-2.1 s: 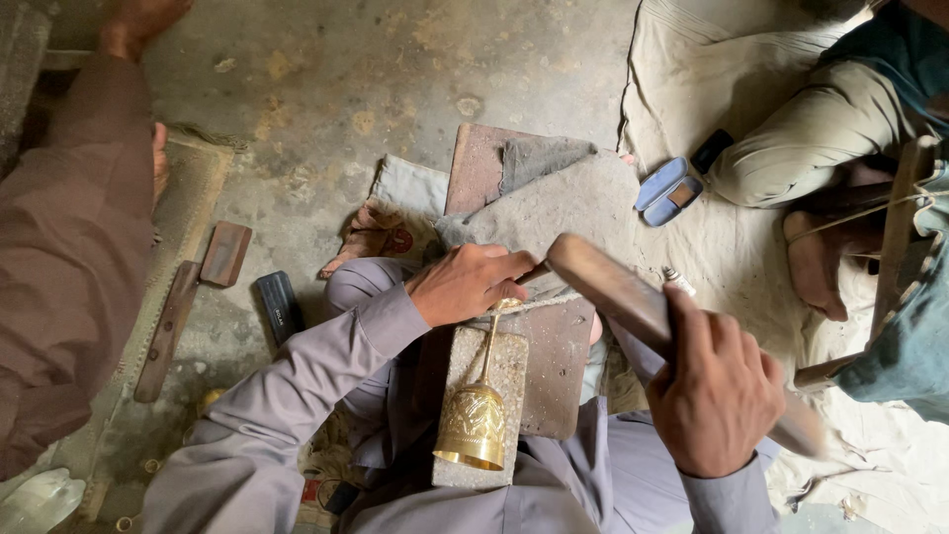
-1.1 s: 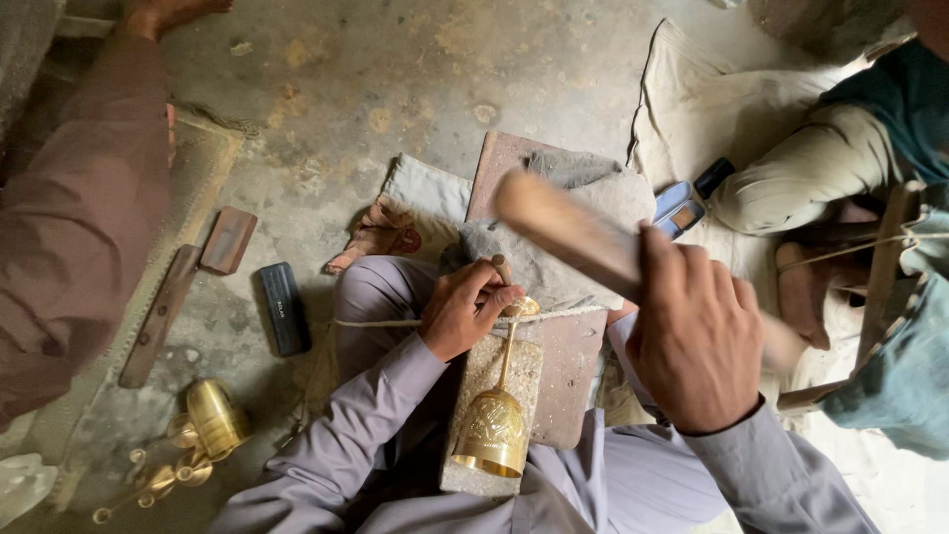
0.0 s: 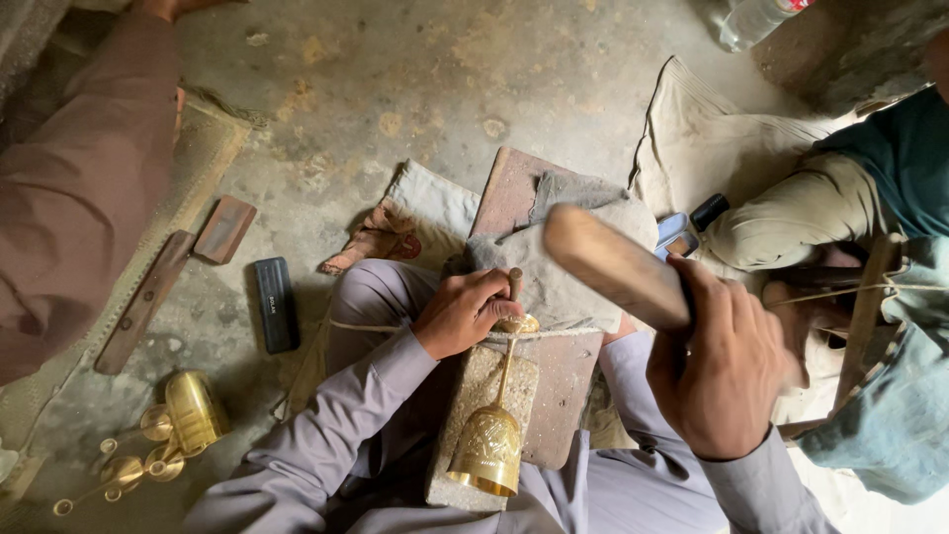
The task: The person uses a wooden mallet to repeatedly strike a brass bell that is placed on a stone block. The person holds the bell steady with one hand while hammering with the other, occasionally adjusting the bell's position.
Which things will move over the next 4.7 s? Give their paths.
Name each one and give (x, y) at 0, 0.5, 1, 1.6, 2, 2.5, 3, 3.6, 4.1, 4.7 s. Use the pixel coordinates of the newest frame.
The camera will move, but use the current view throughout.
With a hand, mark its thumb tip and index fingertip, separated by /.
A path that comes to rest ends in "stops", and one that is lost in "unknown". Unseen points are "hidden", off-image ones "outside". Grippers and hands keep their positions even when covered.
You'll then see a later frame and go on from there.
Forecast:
wooden mallet: (664, 300) (722, 373) (595, 460) (524, 503) outside (487, 517) (516, 492) (706, 340) (669, 285) (634, 443)
engraved brass bell with stem: (489, 436) (489, 436) (489, 436) (491, 443) (496, 437) (489, 419) (493, 401) stops
small metal chisel: (515, 286) (501, 290) (476, 300) (508, 304) (496, 296) (486, 301) (499, 261) (529, 266) (517, 255) (485, 268)
left hand: (521, 306)/(510, 292) (509, 299)/(501, 296) (481, 325)/(477, 304) (501, 329)/(498, 310) (497, 317)/(494, 297) (487, 322)/(480, 301) (516, 284)/(502, 250) (535, 284)/(527, 254) (526, 276)/(512, 257) (493, 291)/(485, 271)
right hand: (670, 321)/(685, 259) (680, 358)/(661, 298) (569, 491)/(613, 464) (507, 477)/(525, 435) (519, 476)/(537, 429) (555, 408)/(645, 371) (595, 307)/(645, 270) (686, 362)/(737, 328) (668, 295)/(691, 244) (598, 450)/(628, 445)

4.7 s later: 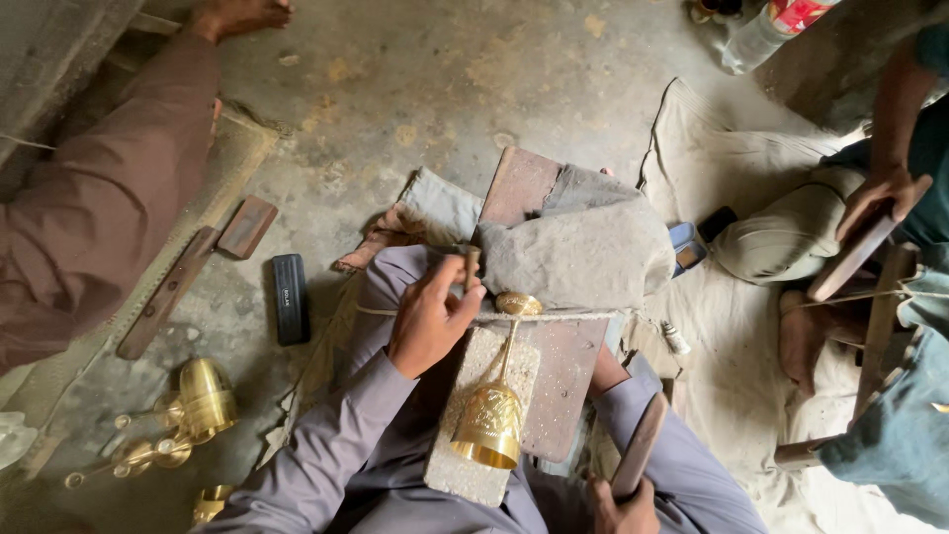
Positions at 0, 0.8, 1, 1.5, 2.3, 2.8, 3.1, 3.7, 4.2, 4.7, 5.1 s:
wooden mallet: (635, 460) hidden hidden hidden (652, 426) (680, 330) (694, 333) (695, 319) (707, 333) (721, 347) (723, 343)
engraved brass bell with stem: (491, 411) (490, 424) (500, 409) (508, 386) stops
small metal chisel: (472, 268) (501, 311) (495, 319) (473, 264) (530, 255) (533, 262) (526, 256) (515, 245) hidden hidden hidden
left hand: (479, 289)/(471, 272) (505, 327)/(507, 299) (499, 336)/(499, 311) (494, 289)/(482, 260) (539, 280)/(537, 246) (535, 268)/(537, 246) (539, 271)/(536, 244) (537, 267)/(525, 237) (532, 270)/(529, 252) (530, 265)/(530, 246) (541, 271)/(541, 246)
right hand: (598, 467)/(628, 462) (509, 481)/(502, 409) (517, 443)/(508, 389) (567, 462)/(601, 415) (610, 456)/(659, 457) (691, 320)/(706, 284) (688, 317)/(699, 280) (703, 327)/(715, 275) (680, 306)/(684, 281) (703, 320)/(699, 288) (703, 317)/(703, 284)

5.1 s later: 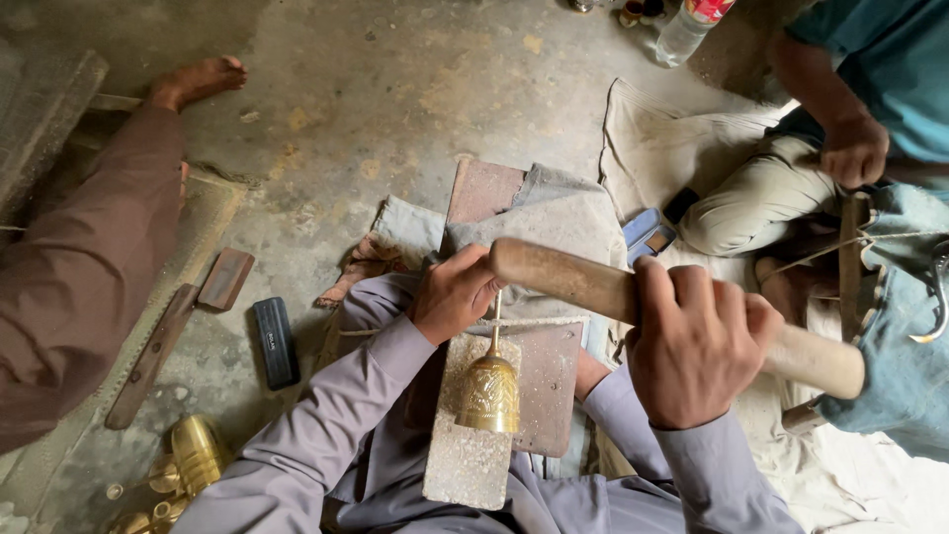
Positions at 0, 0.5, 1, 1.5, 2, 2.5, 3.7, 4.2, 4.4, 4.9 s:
wooden mallet: (675, 314) (634, 286) (658, 317) (655, 312) (653, 305) (565, 400) (633, 338) (665, 328) (655, 334) (648, 342)
small metal chisel: hidden (507, 257) (512, 263) (517, 270) (519, 262) (478, 233) (510, 270) (491, 241) (500, 258) (514, 279)
left hand: (512, 277)/(508, 254) (517, 273)/(504, 246) (518, 278)/(524, 251) (521, 281)/(524, 255) (521, 280)/(527, 253) (487, 254)/(483, 245) (517, 282)/(514, 260) (509, 264)/(502, 233) (517, 282)/(510, 251) (517, 287)/(523, 260)
right hand: (657, 295)/(650, 264) (657, 298)/(649, 266) (657, 304)/(654, 277) (650, 296)/(666, 279) (652, 295)/(653, 280) (561, 450)/(559, 393) (637, 369)/(675, 308) (662, 380)/(690, 316) (661, 381)/(687, 318) (651, 353)/(666, 301)

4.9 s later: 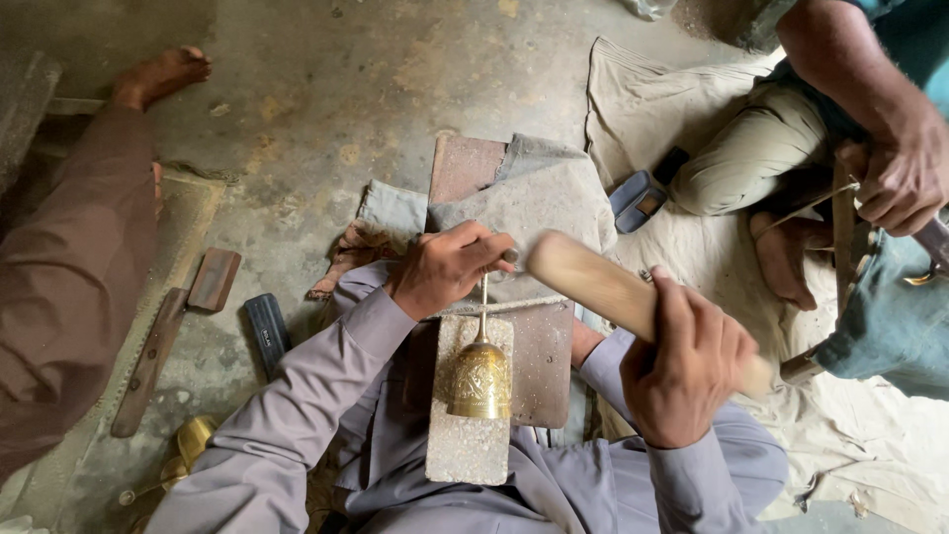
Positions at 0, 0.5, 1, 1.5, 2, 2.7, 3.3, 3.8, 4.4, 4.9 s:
wooden mallet: (647, 311) (648, 280) (646, 311) (627, 307) (649, 324) (660, 334) (654, 318) (652, 327) (581, 364) (493, 457)
small metal chisel: (507, 257) (505, 246) (482, 254) (489, 262) hidden hidden (524, 260) (499, 241) (470, 217) (497, 241)
left hand: (511, 265)/(515, 236) (511, 263)/(511, 232) (504, 265)/(488, 239) (499, 265)/(497, 244) (501, 266)/(494, 247) (503, 263)/(500, 237) (514, 265)/(526, 247) (518, 268)/(521, 244) (486, 238)/(477, 220) (505, 256)/(498, 233)
right hand: (651, 322)/(663, 268) (660, 320)/(656, 257) (664, 330)/(657, 266) (657, 326)/(643, 263) (651, 321)/(634, 266) (662, 319)/(646, 274) (657, 345)/(661, 287) (659, 343)/(662, 282) (605, 410)/(598, 350) (547, 501)/(500, 426)

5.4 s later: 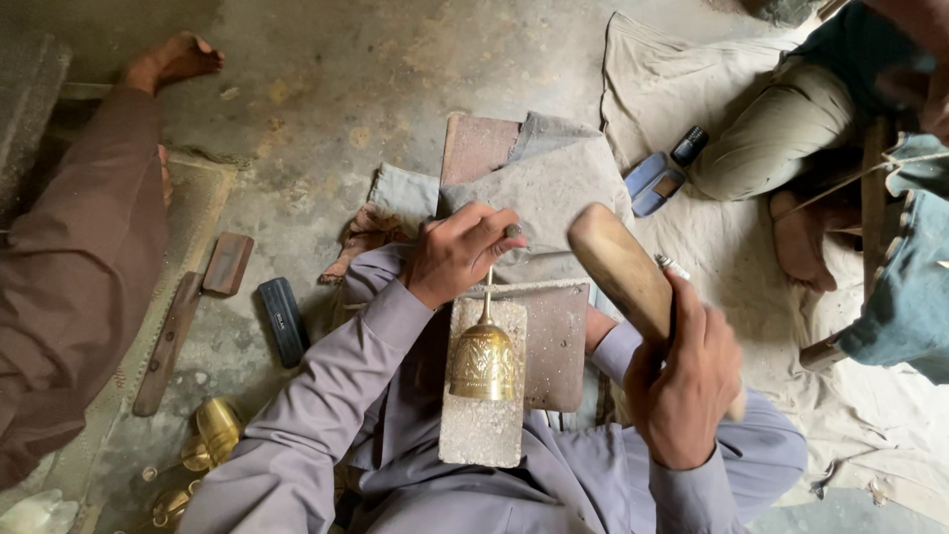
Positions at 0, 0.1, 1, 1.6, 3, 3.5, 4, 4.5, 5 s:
wooden mallet: (652, 309) (654, 306) (662, 303) (664, 305) (671, 295) (666, 292) (667, 296) (655, 286) (663, 279)
left hand: (521, 243)/(510, 217) (523, 243)/(512, 213) (520, 246)/(513, 211) (515, 251)/(508, 216) (498, 246)/(498, 222) (507, 244)/(501, 223) (512, 250)/(508, 222) stops
right hand: (660, 342)/(677, 273) (663, 335)/(680, 267) (669, 332)/(682, 260) (665, 307)/(665, 247) (656, 303)/(663, 243) (650, 289)/(656, 237) (675, 311)/(677, 250) (669, 306)/(678, 253) (668, 308)/(673, 249)

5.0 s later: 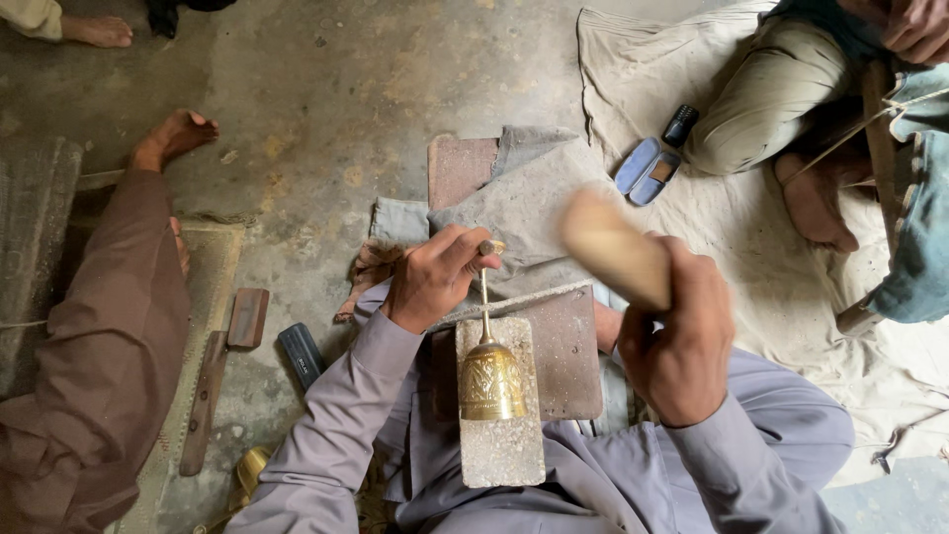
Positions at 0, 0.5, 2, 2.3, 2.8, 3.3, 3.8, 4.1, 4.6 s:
wooden mallet: (641, 270) (650, 261) (616, 303) (631, 310) (627, 287) (618, 269) (632, 281) (608, 278) (628, 282)
small metal chisel: (485, 249) (488, 237) (477, 258) (477, 255) (477, 249) (474, 247) (466, 251) hidden hidden
left hand: (499, 260)/(489, 233) (498, 257)/(484, 232) (491, 267)/(479, 246) (498, 252)/(494, 233) (493, 262)/(478, 232) (489, 261)/(480, 236) (487, 263)/(471, 235) (467, 264)/(468, 239) (475, 262)/(465, 241)
right hand: (653, 299)/(644, 238) (655, 295)/(654, 233) (633, 327)/(636, 266) (633, 317)/(627, 260) (643, 319)/(645, 257) (640, 298)/(628, 235) (648, 297)/(629, 238) (622, 292)/(622, 239) (629, 288)/(620, 236)

